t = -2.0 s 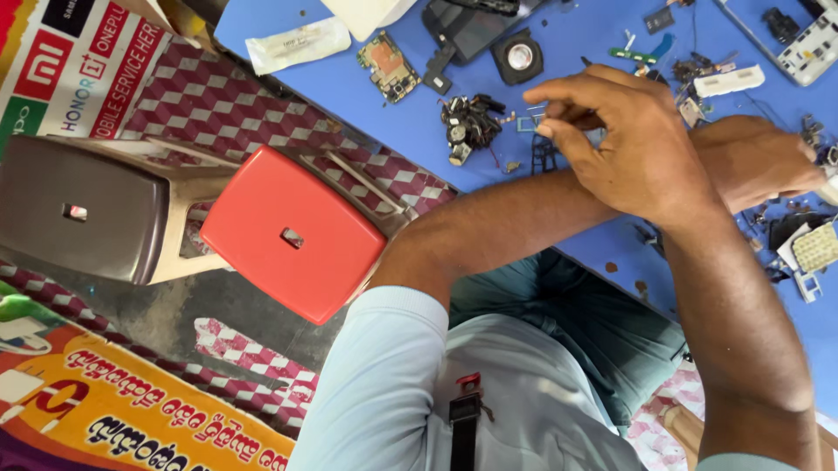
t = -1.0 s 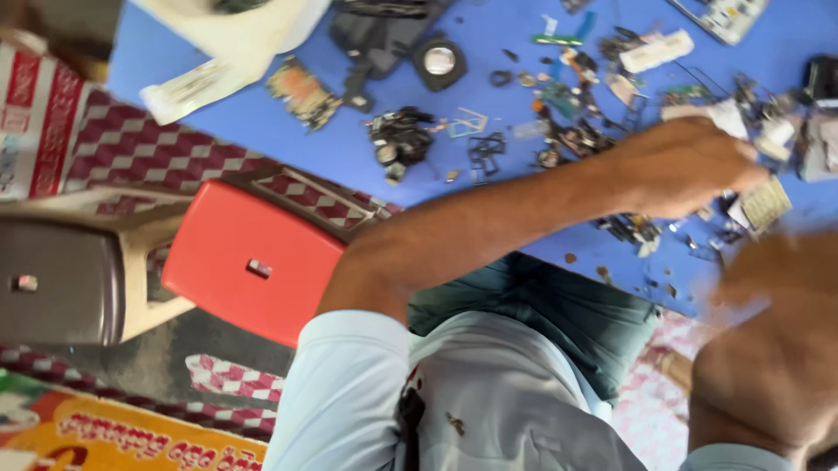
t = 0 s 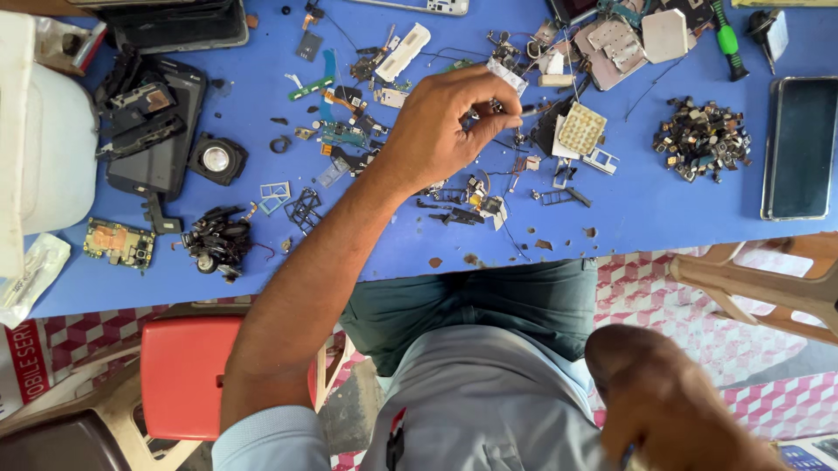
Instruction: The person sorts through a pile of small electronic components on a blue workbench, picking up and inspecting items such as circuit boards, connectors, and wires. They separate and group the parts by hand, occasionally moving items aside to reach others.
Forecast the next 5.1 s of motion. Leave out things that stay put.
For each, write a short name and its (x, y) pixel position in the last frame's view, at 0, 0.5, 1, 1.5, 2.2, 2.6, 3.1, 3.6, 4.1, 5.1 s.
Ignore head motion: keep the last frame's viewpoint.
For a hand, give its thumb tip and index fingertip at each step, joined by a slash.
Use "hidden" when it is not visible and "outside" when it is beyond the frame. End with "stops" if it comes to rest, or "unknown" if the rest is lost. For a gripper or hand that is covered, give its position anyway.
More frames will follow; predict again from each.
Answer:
tiny dark connector: hidden hidden hidden hidden (507, 154) (507, 169) (501, 171) (507, 170) (520, 153) (490, 174)
thin dark flex strip: (492, 109) (529, 139) hidden hidden (429, 181) hidden hidden hidden (455, 170) (455, 153)
left hand: (521, 121)/(517, 110) (527, 151)/(529, 126) (476, 76)/(476, 74) (353, 46)/(361, 58) (433, 200)/(437, 164) (503, 183)/(502, 166) (476, 176)/(479, 171) (459, 173)/(464, 165) (451, 170)/(453, 161) (482, 181)/(481, 174)
right hand: (542, 295)/(566, 265) (542, 140)/(554, 130) (530, 139)/(538, 133) (467, 172)/(463, 153) (518, 154)/(520, 140) (516, 161)/(524, 168) (502, 168)/(534, 140) (524, 161)/(528, 158) (523, 157)/(529, 155) (496, 188)/(504, 176)

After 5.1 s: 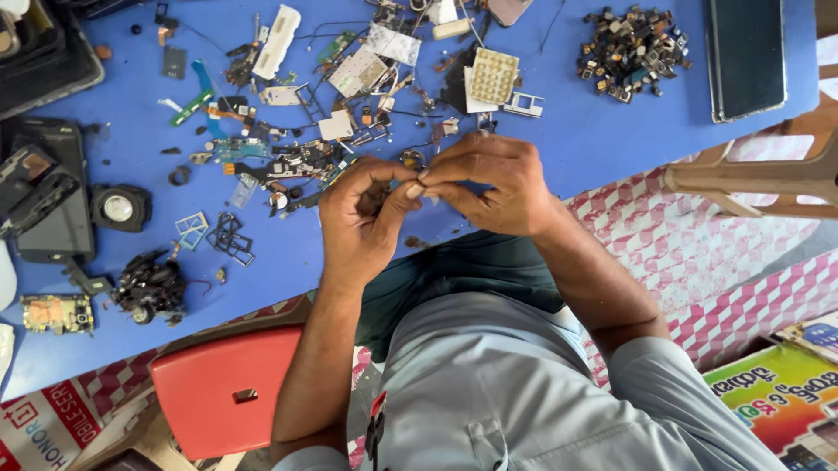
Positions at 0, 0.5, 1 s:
tiny dark connector: (422, 175) (602, 88) hidden
thin dark flex strip: (379, 162) (376, 152) (337, 151)
left hand: (414, 185)/(413, 177) (386, 174)/(375, 131) (329, 163)/(335, 130)
right hand: (433, 188)/(435, 176) (611, 87)/(624, 64) (523, 116)/(526, 79)

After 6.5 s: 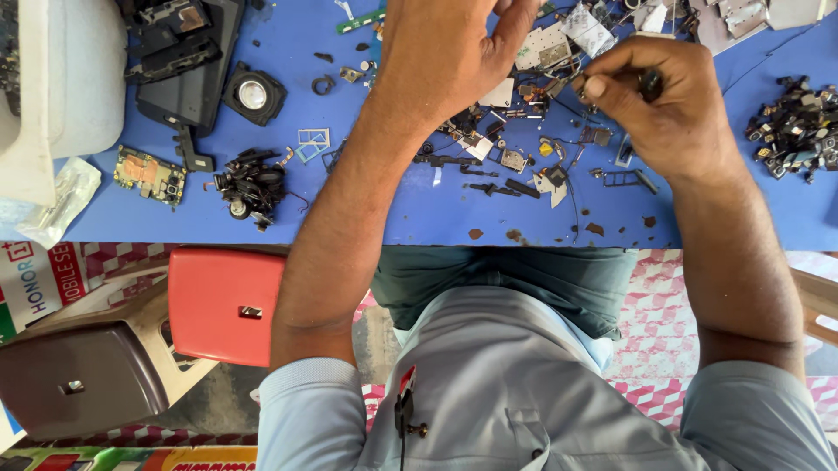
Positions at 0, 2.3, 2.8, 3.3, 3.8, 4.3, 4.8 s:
small silver SIM tray: hidden hidden outside hidden hidden hidden (183, 214)
small circuit board fragment: (580, 84) (546, 57) (599, 53) (103, 46) hidden hidden hidden
left hand: outside/(519, 7) outside outside outside outside (492, 48)/outside (169, 215)/(162, 212)
right hand: (587, 85)/(591, 90) (556, 57)/(563, 49) (616, 61)/(621, 63) (161, 64)/(154, 22) (540, 2)/outside (619, 78)/(628, 52) (605, 109)/(622, 72)

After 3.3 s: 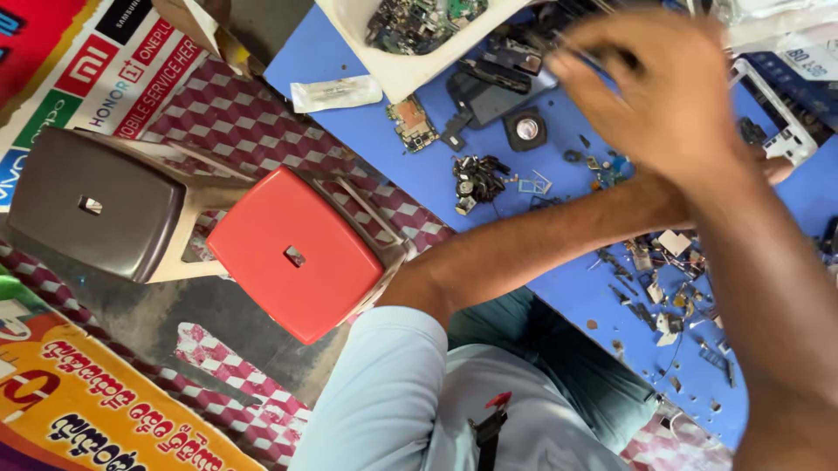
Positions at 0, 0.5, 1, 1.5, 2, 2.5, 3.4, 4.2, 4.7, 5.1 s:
small silver SIM tray: hidden hidden hidden (461, 156) (483, 125) (495, 100) (421, 154) (374, 132) (411, 151) (429, 144)
left hand: (778, 180)/(796, 169) (765, 192)/(788, 176) (698, 203)/(739, 183) (449, 149)/(459, 145) (465, 119)/(479, 113) (479, 95)/(489, 90) (402, 164)/(403, 146) (376, 163)/(365, 135) (397, 167)/(393, 147) (410, 155)/(413, 142)
right hand: (571, 78)/(592, 59) (753, 200)/(769, 180) (728, 273)/(746, 260) (721, 284)/(748, 269) (719, 285)/(746, 270) (723, 285)/(751, 271) (717, 283)/(739, 266) (722, 279)/(746, 265) stops

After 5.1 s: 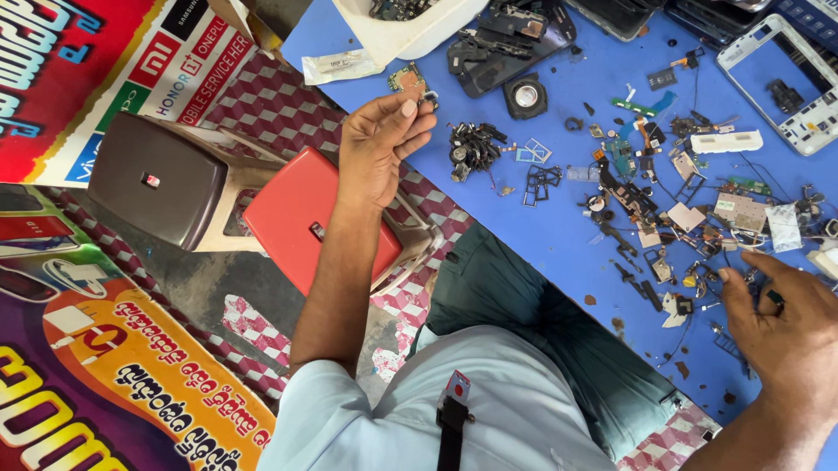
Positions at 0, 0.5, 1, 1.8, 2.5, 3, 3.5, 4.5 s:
small silver SIM tray: (429, 99) (439, 96) (454, 101) (533, 155) (538, 161) stops
left hand: (409, 107)/(415, 97) (421, 109)/(421, 91) (439, 123)/(440, 102) (524, 187)/(528, 166) (533, 201)/(540, 190) (573, 170)/(584, 164) (609, 143)/(628, 134) unknown
right hand: (730, 275)/(754, 258) (726, 274)/(751, 257) (723, 276)/(749, 259) (730, 279)/(751, 259) (726, 273)/(753, 261) (725, 273)/(751, 261) (726, 277)/(750, 267) (713, 276)/(738, 257)

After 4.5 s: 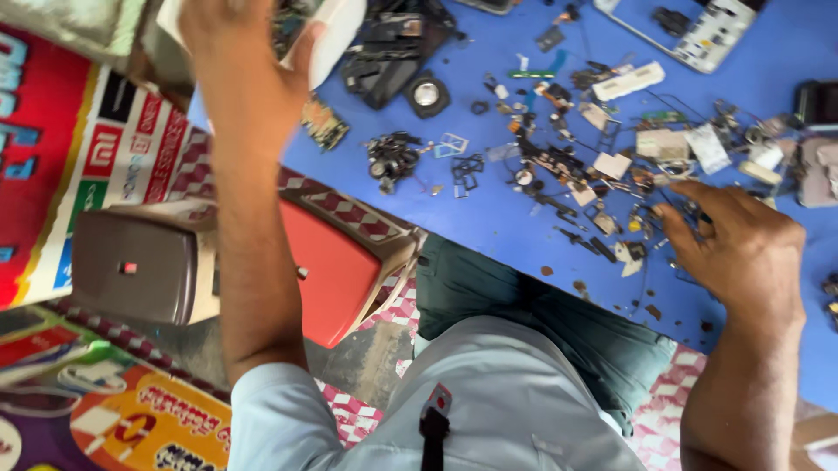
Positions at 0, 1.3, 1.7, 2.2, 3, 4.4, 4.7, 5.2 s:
teal circuit board: hidden (699, 197) (704, 199) (718, 201) (740, 203) hidden hidden (683, 249)
orange flex cable: hidden (582, 130) (717, 159) (729, 190) (722, 193) outside outside hidden
right hand: (664, 209)/(680, 184) (707, 228)/(736, 153) (707, 209)/(716, 165) (716, 203)/(733, 202) (711, 202)/(739, 180) outside outside (666, 245)/(675, 208)

